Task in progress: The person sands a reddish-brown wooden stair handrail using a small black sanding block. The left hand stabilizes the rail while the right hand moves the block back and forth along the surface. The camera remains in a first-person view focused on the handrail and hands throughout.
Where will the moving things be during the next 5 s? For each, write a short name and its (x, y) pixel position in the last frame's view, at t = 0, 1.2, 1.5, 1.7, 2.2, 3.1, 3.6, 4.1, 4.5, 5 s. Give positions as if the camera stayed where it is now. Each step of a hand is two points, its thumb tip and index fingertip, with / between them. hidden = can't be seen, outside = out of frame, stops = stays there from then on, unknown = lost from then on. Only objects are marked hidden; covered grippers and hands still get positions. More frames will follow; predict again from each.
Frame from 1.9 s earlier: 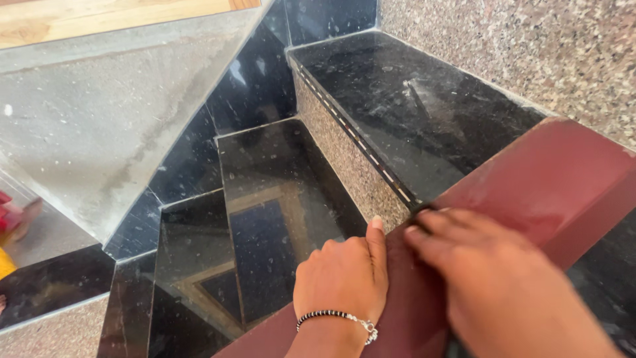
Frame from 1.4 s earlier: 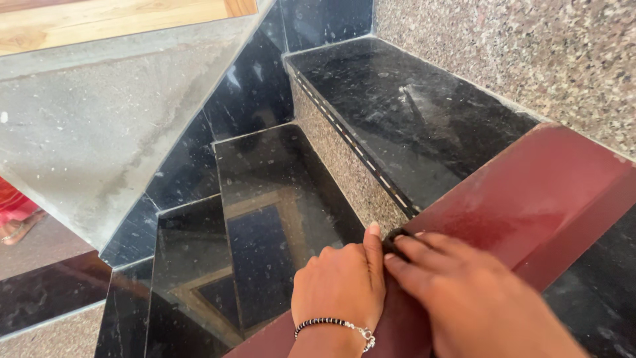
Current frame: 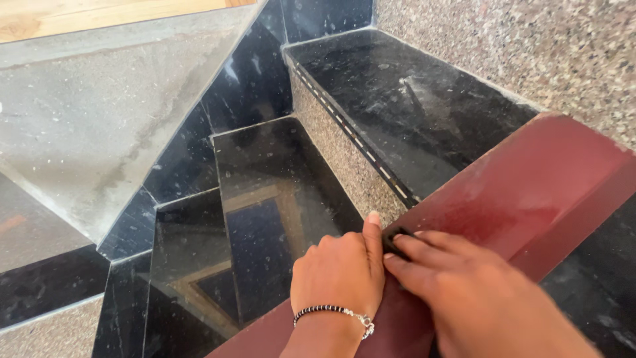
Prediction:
dark cloth: (394, 238) (453, 222) (420, 205) (394, 220) (431, 194) (395, 213) (422, 214) (401, 239) (413, 250) (434, 253)
reddish-brown flat board: (467, 214) (437, 242) (432, 259) (479, 214) (430, 251) (468, 204) (427, 258) (457, 215) (452, 224) (447, 224)
right hand: (443, 293)/(401, 253) (484, 262)/(441, 218) (451, 259)/(413, 228) (433, 271)/(397, 233) (459, 248)/(424, 213) (436, 264)/(396, 231) (456, 261)/(414, 231) (452, 289)/(405, 252) (449, 308)/(416, 266) (471, 314)/(438, 272)

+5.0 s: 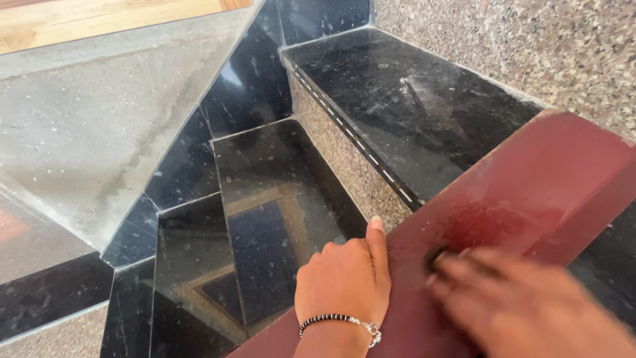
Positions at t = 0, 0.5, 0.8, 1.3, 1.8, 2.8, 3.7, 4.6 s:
dark cloth: (439, 259) (456, 282) (453, 305) (488, 280) (441, 330) (441, 325) (445, 307) (509, 297)
reddish-brown flat board: (452, 231) (453, 237) (452, 239) (448, 240) (453, 238) (416, 271) (422, 265) (457, 240)
right hand: (478, 322)/(443, 278) (504, 331)/(460, 301) (505, 352)/(462, 318) (526, 349)/(495, 308) outside/(438, 331) (439, 259)/(408, 225) (466, 262)/(429, 227) (554, 276)/(502, 234)

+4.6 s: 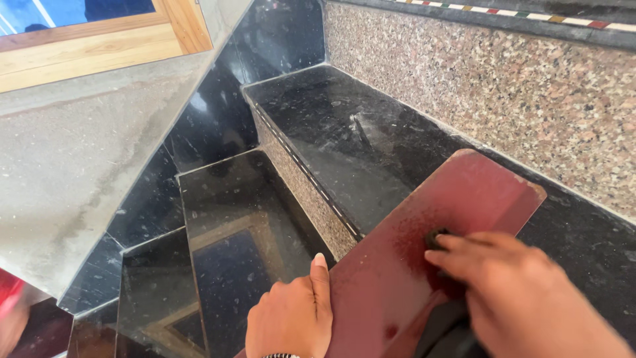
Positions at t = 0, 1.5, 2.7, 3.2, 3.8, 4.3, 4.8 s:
dark cloth: (449, 313) (472, 313) (474, 330) (469, 327) (467, 339) (481, 331) (488, 341)
reddish-brown flat board: (402, 264) (392, 262) (390, 261) (386, 263) (383, 270) (398, 265) (401, 262)
right hand: (484, 291)/(440, 256) (455, 214)/(414, 197) (463, 232)/(423, 207) (435, 237)/(403, 225) (443, 247)/(401, 229) (488, 241)/(436, 220) (504, 278)/(452, 251)

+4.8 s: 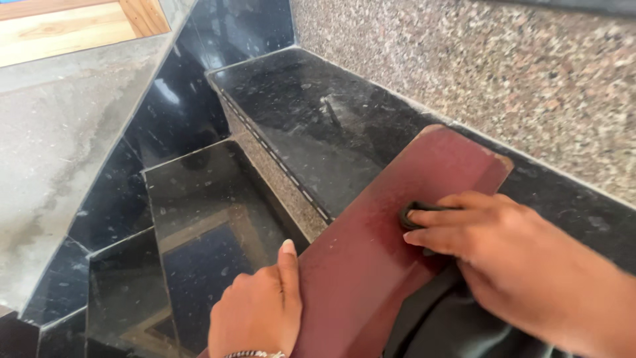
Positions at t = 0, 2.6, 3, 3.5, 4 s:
dark cloth: (452, 313) (462, 251) (466, 264) (455, 265) (449, 283)
reddish-brown flat board: (370, 244) (379, 230) (387, 238) (385, 233) (382, 241)
left hand: (287, 248)/(282, 287) (343, 246)/(307, 252) (366, 201)/(335, 228) (366, 195)/(338, 225) (368, 194)/(341, 222)
right hand: (467, 251)/(417, 229) (455, 171)/(418, 144) (443, 179)/(399, 145) (439, 173)/(403, 140) (427, 186)/(384, 163)

